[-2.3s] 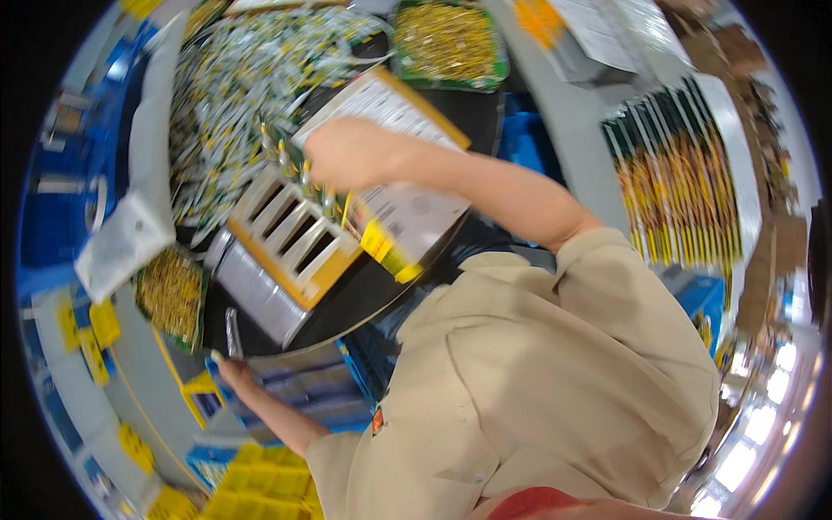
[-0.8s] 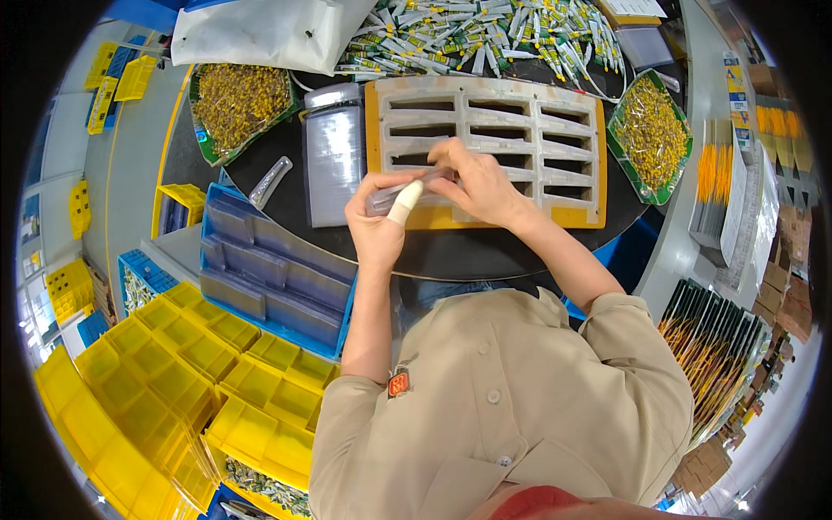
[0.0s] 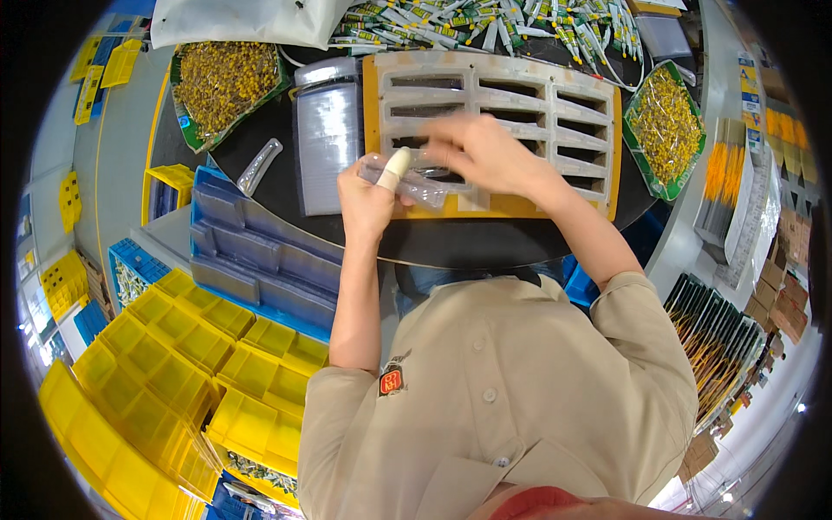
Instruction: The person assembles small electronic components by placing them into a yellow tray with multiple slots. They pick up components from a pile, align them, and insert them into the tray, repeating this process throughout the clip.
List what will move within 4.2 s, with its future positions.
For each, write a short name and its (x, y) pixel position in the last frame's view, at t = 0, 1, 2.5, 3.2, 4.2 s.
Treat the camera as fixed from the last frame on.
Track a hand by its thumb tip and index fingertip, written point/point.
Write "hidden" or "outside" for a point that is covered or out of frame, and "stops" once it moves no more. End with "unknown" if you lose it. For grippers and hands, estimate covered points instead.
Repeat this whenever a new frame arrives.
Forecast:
stack of clear plastic blisters: (406, 183) (478, 148) (543, 155) (552, 214) hidden
left hand: (412, 160)/(405, 169) (491, 131)/(480, 140) (562, 148)/(553, 155) (561, 193)/(553, 203) (373, 152)/(366, 104)
right hand: (439, 164)/(431, 146) (511, 126)/(508, 111) (579, 141)/(583, 133) (574, 204)/(574, 191) (603, 107)/(598, 93)

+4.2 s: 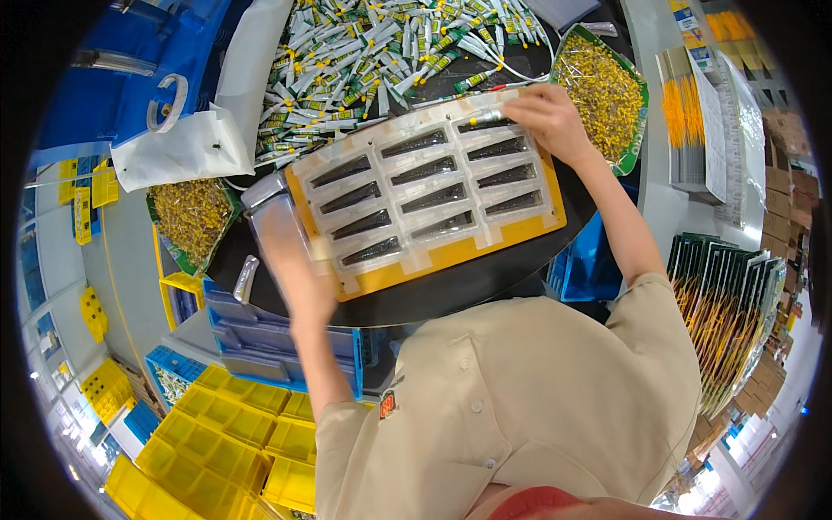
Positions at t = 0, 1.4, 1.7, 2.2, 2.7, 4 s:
glue tube with yellow cap: hidden (345, 150) (347, 169) stops
glue tube with yellow cap: hidden (438, 91) (425, 138) (415, 142) stops
glue tube with yellow cap: hidden hidden hidden hidden (366, 127) (422, 171)
left hand: (321, 246)/(299, 212) (339, 155)/(329, 147) (340, 175)/(333, 167) (341, 95)/(329, 75) (333, 180)/(322, 168) (387, 203)/(354, 161)
right hand: (517, 114)/(504, 104) (442, 88)/(446, 79) (442, 135)/(431, 127) (408, 74)/(412, 67) (374, 130)/(377, 116) (448, 161)/(449, 155)

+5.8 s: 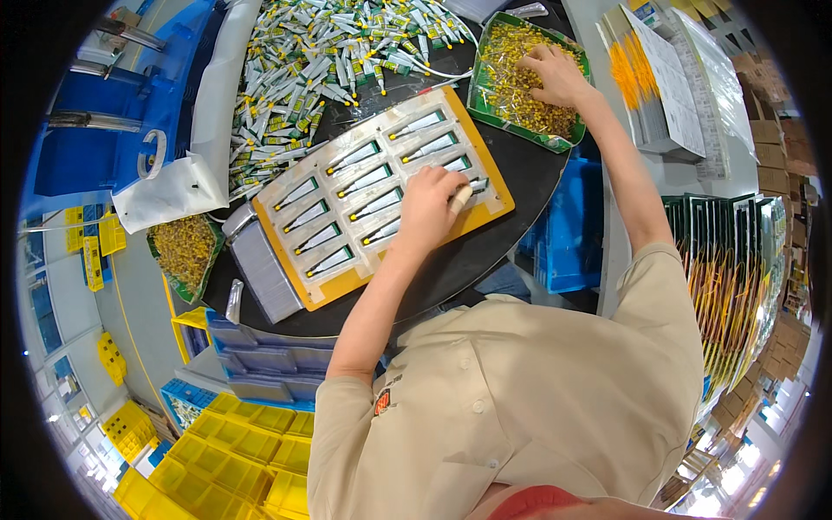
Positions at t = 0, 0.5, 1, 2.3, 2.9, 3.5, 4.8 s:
bunch of yellow-tipped nozzles: hidden hidden (546, 67) (372, 134) (319, 218) (383, 205) hidden
left hand: (461, 189)/(463, 179) (462, 198)/(461, 185) (463, 162)/(480, 143) (369, 145)/(384, 152) (316, 229)/(333, 225) (376, 216)/(383, 211) (335, 272)/(335, 258)
right hand: (538, 85)/(522, 63) (534, 93)/(526, 77) (540, 76)/(541, 63) (552, 68)/(550, 63) (381, 157)/(363, 152) (391, 207)/(376, 196) (324, 211)/(318, 205)

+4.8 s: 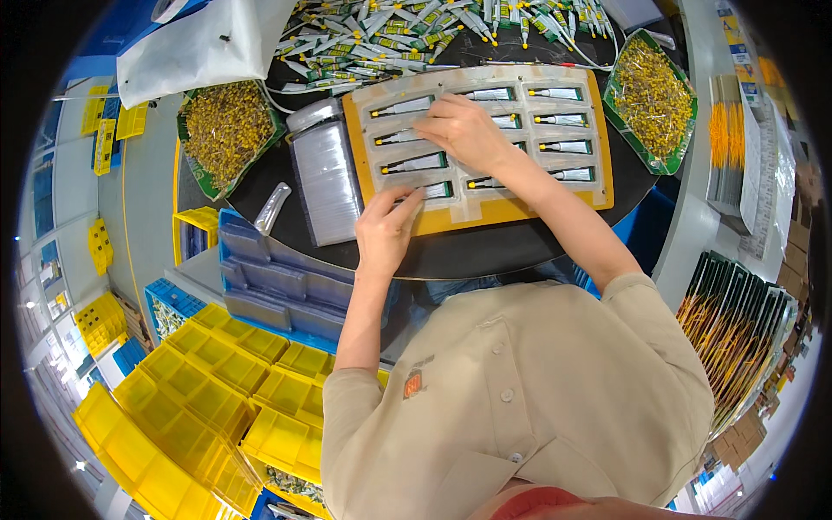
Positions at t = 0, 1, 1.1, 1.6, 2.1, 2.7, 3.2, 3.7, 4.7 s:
left hand: (412, 206)/(421, 191) (416, 165)/(418, 156) (416, 167)/(417, 159) (419, 208)/(424, 197) (488, 192)/(501, 176) (561, 186)/(575, 174) (412, 167)/(411, 151) (393, 183)/(403, 164) (346, 236)/(343, 225)
right hand: (426, 137)/(422, 128) (517, 143)/(521, 135) (511, 124)/(515, 119) (506, 122)/(509, 118) (504, 105)/(506, 101) (567, 105)/(569, 101) (580, 109)/(584, 105) (581, 124)/(578, 108) (422, 155)/(426, 151)

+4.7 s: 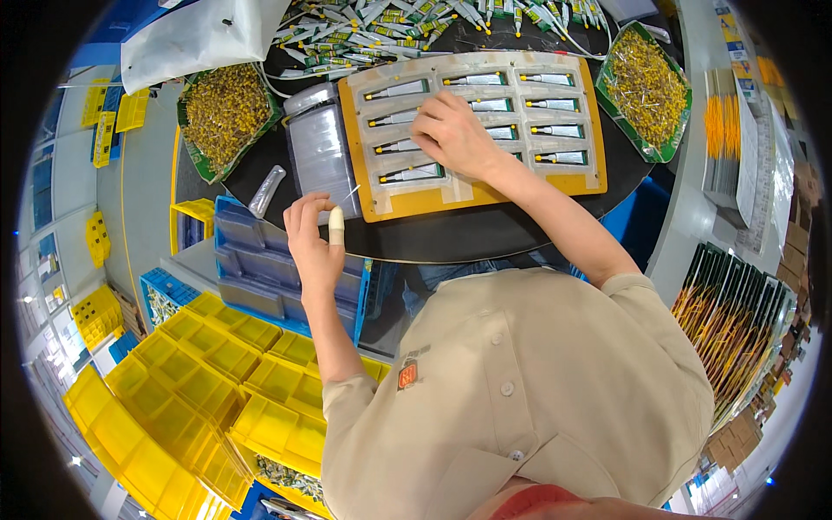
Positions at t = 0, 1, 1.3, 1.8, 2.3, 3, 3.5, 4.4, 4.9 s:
small stack of clear plastic blisters: (266, 191) (266, 191) (266, 191) (266, 191) (266, 191) (266, 191) (266, 191) (388, 207) (512, 101)
yellow slotted tray: (474, 130) (474, 130) (474, 130) (474, 130) (474, 130) (474, 130) (474, 130) (539, 101) (547, 26)
second yellow slotted tray: hidden hidden hidden hidden hidden hidden hidden (234, 83) (473, 127)
white printed backing card: hidden hidden hidden (747, 132) (498, 90) (471, 167) (454, 159) (545, 114) (555, 44)
sealed blister card with white printed back: hidden hidden hidden hidden hidden hidden hidden (225, 75) (474, 154)
green tray of yellow nozzles: (226, 114) (226, 114) (226, 114) (226, 114) (226, 114) (226, 114) (226, 114) (293, 169) (648, 74)
green tray of yellow nozzles: (645, 91) (645, 91) (645, 91) (645, 91) (645, 91) (645, 91) (645, 91) (666, 33) (229, 127)
grey plastic-wrapped block: (321, 152) (321, 152) (321, 152) (321, 152) (321, 152) (321, 152) (321, 152) (417, 153) (491, 78)
left hand: (338, 217)/(335, 204) (531, 133)/(534, 123) (537, 133)/(543, 119) (522, 264)/(534, 253) (306, 121)/(295, 96) (441, 131)/(429, 92) (421, 119)/(411, 82) (365, 245)/(381, 230) (300, 225)/(313, 236)
right hand: (415, 138)/(419, 133) (629, 103)/(628, 88) (712, 154)/(716, 145) (748, 164)/(748, 149) (622, 218)/(612, 204) (609, 211)/(607, 186) (646, 161)/(637, 151) (588, 113)/(588, 88) (528, 130)/(510, 103)

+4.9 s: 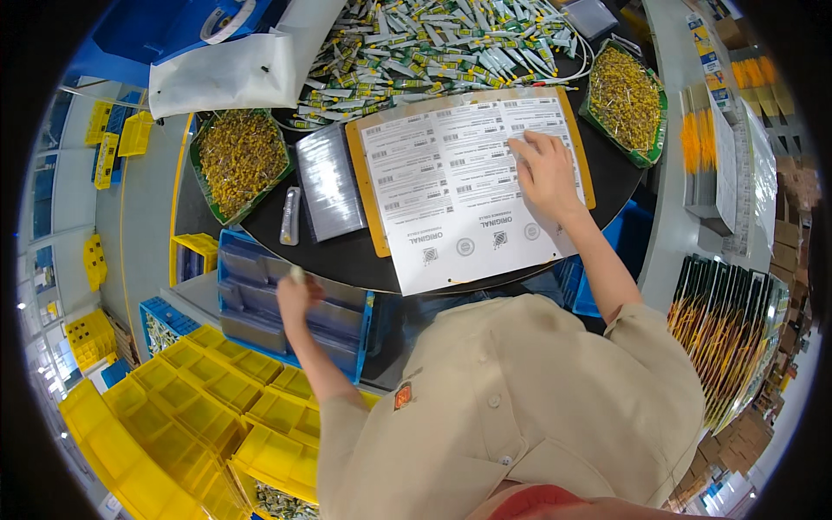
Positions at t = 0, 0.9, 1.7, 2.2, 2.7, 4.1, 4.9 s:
small stack of clear plastic blisters: (468, 159) (625, 42) hidden hidden hidden hidden hidden
stack of clear plastic blisters: (290, 216) (274, 199) (410, 194) (383, 157) (394, 191) (397, 250) (470, 199)
yellow slotted tray: (531, 64) outside hidden hidden hidden hidden hidden
white printed backing card: (539, 82) outside hidden hidden hidden hidden hidden
sealed blister card with white printed back: (468, 191) (772, 365) hidden hidden hidden hidden hidden
grey plastic-wrapped block: (481, 119) (591, 16) (591, 16) (591, 16) (591, 16) (591, 16) hidden
left hand: (304, 260)/(316, 272) (272, 207)/(260, 189) (407, 171)/(401, 156) (375, 145)/(375, 136) (389, 169)/(389, 179) (394, 234)/(392, 235) (469, 177)/(463, 186)
right hand: (516, 166)/(499, 141) (761, 409)/(758, 414) (432, 198)/(426, 182) (401, 151)/(407, 140) (405, 128)/(401, 118) (424, 205)/(409, 197) (473, 145)/(475, 137)

